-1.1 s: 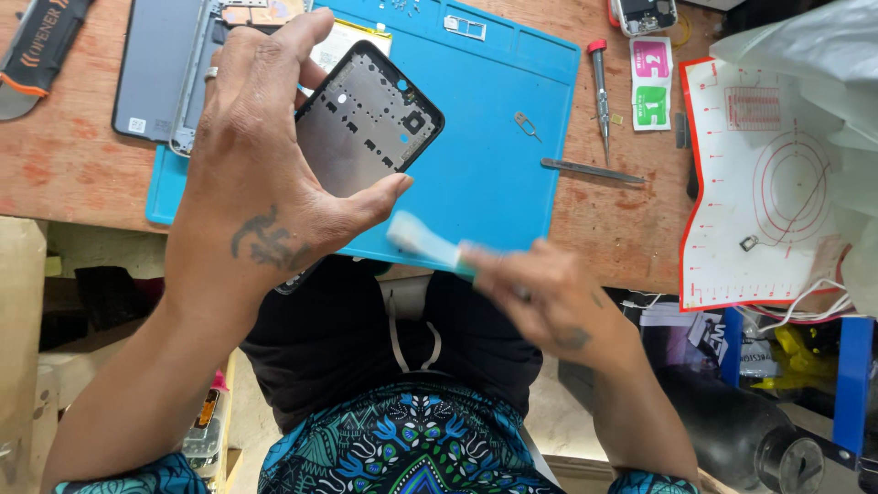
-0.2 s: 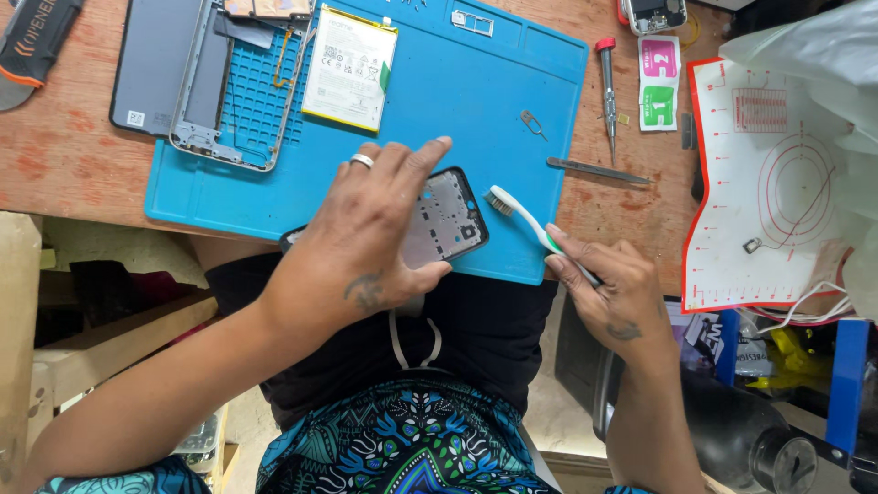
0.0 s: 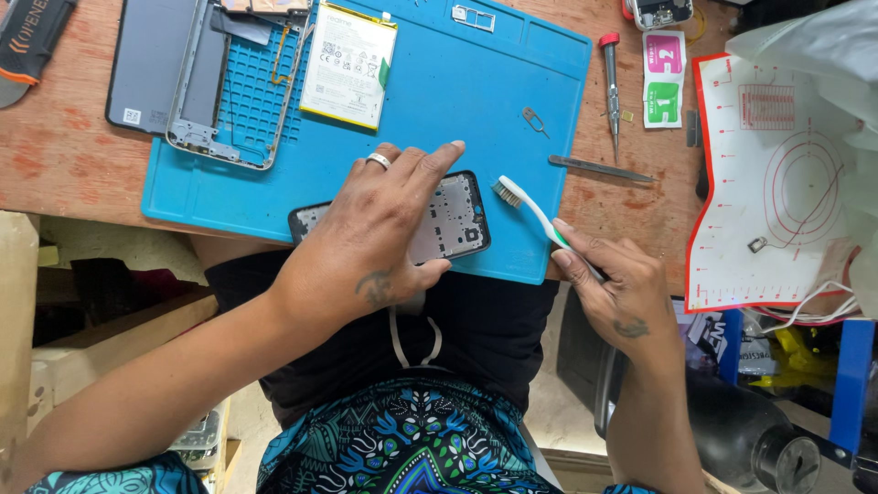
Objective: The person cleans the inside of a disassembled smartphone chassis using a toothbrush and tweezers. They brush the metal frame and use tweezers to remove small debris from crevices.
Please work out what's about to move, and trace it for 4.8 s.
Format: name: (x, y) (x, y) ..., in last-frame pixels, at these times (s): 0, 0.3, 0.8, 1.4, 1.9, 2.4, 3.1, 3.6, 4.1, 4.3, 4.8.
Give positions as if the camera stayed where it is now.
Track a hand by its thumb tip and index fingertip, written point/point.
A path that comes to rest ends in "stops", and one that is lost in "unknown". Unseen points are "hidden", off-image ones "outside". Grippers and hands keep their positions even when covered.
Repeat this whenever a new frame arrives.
black-edged metal phone chassis: (391, 228) (393, 224) (399, 221) (400, 213) (411, 183) (414, 188) (434, 184) (482, 178) stops
white and green toothbrush: (560, 240) (565, 225) (522, 215) (557, 208) (557, 256) (565, 252) (520, 171) (597, 254) (550, 230) (553, 208) (541, 194)
left hand: (437, 269)/(452, 143) (441, 265)/(457, 149) (445, 269)/(458, 151) (435, 263)/(472, 152) (484, 266)/(480, 228) (488, 264)/(477, 238) (491, 283)/(483, 274) (489, 283)/(511, 243) stops
right hand: (554, 258)/(559, 222) (566, 255)/(572, 212) (523, 240)/(521, 210) (560, 232)/(563, 199) (569, 277)/(569, 250) (566, 265)/(561, 238) (518, 200)/(526, 197) (604, 284)/(614, 242) (552, 252)/(550, 215) (556, 240)/(553, 200) (544, 226)/(539, 185)

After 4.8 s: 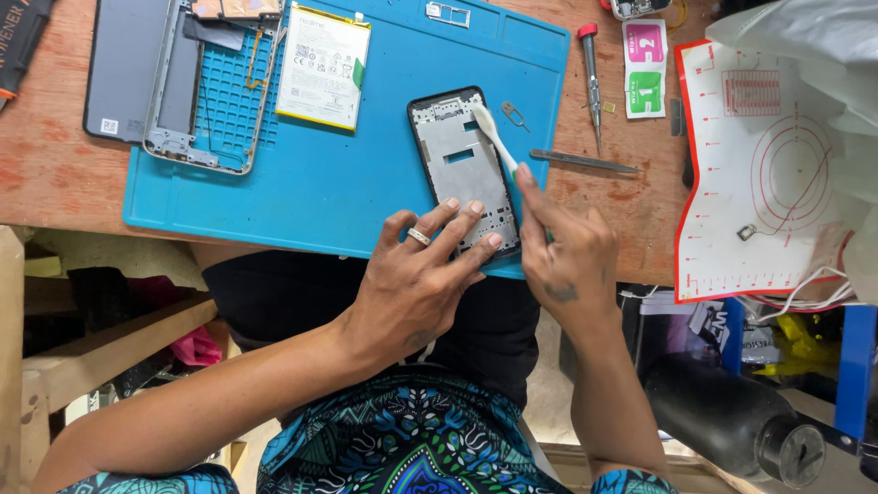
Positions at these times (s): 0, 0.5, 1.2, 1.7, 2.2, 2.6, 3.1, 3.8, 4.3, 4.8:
black-edged metal phone chassis: (464, 176) (466, 175) (464, 175) (460, 177) (463, 176) (462, 179) (487, 182) (477, 169) (480, 168) (458, 155)
white and green toothbrush: (523, 184) (539, 247) (531, 220) (548, 121) (564, 161) (532, 157) (508, 144) (528, 288) (632, 210) (660, 171)
left hand: (473, 276)/(495, 239) (473, 274)/(496, 238) (471, 273)/(493, 238) (472, 277)/(492, 239) (468, 278)/(490, 242) (468, 280)/(490, 244) (471, 281)/(482, 259) (432, 270)/(427, 161) (497, 255)/(439, 147) (442, 235)/(412, 114)
right hand: (528, 215)/(521, 175) (539, 262)/(537, 226) (535, 250)/(530, 210) (553, 161)/(549, 107) (557, 188)/(558, 140) (528, 182)/(512, 136) (532, 185)/(532, 142) (561, 277)/(547, 255) (643, 229)/(641, 222) (651, 199)/(683, 171)

